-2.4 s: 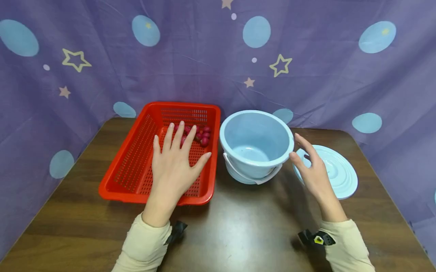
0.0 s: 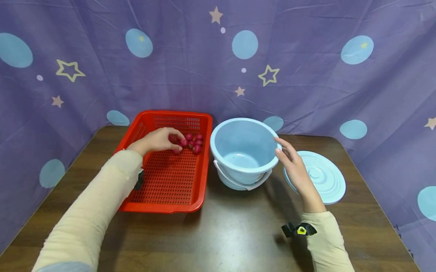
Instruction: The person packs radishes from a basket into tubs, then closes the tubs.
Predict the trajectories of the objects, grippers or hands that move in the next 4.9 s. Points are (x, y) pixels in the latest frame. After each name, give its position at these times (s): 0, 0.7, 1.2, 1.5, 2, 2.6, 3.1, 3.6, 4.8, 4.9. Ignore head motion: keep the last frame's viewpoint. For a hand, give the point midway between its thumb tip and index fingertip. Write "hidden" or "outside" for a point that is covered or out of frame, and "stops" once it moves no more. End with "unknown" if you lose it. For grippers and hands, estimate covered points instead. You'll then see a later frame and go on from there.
red radish: (177, 150) (178, 149) (182, 142) (184, 130) (197, 125) (227, 131) (231, 142) (237, 148) (255, 163) (255, 163)
left hand: (178, 145) (175, 151) (179, 144) (182, 132) (194, 127) (225, 134) (230, 145) (226, 135) (192, 139) (192, 142)

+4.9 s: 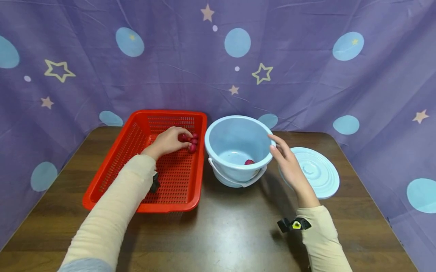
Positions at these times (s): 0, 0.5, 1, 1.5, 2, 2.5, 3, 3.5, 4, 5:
red radish: (192, 148) (191, 148) (192, 147) (191, 135) (190, 124) (199, 119) (221, 126) (236, 137) (238, 142) (221, 155)
left hand: (186, 141) (189, 149) (189, 148) (186, 136) (186, 125) (195, 121) (216, 127) (232, 138) (234, 143) (187, 132)

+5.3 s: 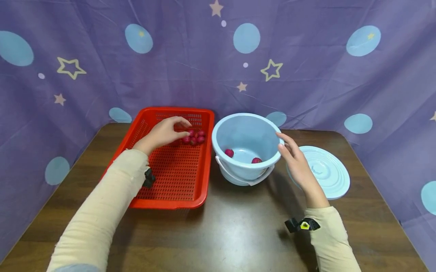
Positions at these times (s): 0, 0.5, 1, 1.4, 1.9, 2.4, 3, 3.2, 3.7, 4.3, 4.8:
red radish: (175, 142) (175, 142) (174, 140) (175, 138) (170, 125) (181, 122) (200, 121) (207, 121) (223, 129) (227, 145) hidden
left hand: (185, 131) (174, 135) (172, 142) (171, 140) (168, 128) (180, 124) (198, 122) (206, 122) (220, 131) (223, 141) (209, 129)

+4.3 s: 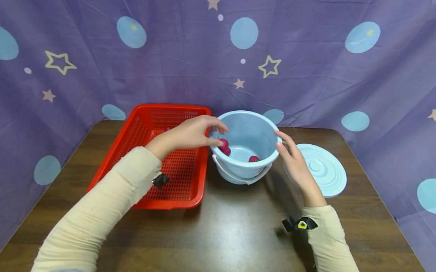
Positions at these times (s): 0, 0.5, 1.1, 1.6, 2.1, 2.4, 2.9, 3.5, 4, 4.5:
red radish: (182, 137) (182, 137) (182, 137) (182, 137) (182, 137) (182, 138) (184, 138) (190, 132) (200, 126) (218, 129)
left hand: (220, 139) (206, 127) (184, 123) (179, 129) (181, 136) (181, 139) (182, 140) (189, 135) (199, 129) (217, 132)

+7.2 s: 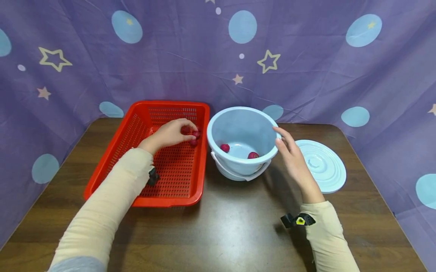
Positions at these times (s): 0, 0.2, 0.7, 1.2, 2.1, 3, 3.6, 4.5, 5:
red radish: (193, 142) (193, 142) (192, 141) (193, 142) (198, 127) (198, 112) (219, 117) (237, 143) hidden
left hand: (190, 134) (190, 139) (190, 142) (190, 143) (194, 129) (196, 113) (216, 117) (234, 146) (231, 142)

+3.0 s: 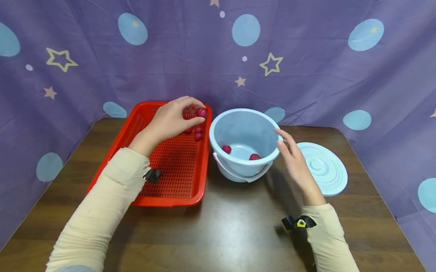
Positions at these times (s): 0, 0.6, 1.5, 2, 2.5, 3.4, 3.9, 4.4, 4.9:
red radish: (201, 113) (222, 118) (239, 144) hidden hidden hidden hidden hidden hidden
left hand: (199, 114) (218, 118) (236, 147) (233, 143) (215, 123) (195, 128) (195, 132) (195, 136) (195, 138)

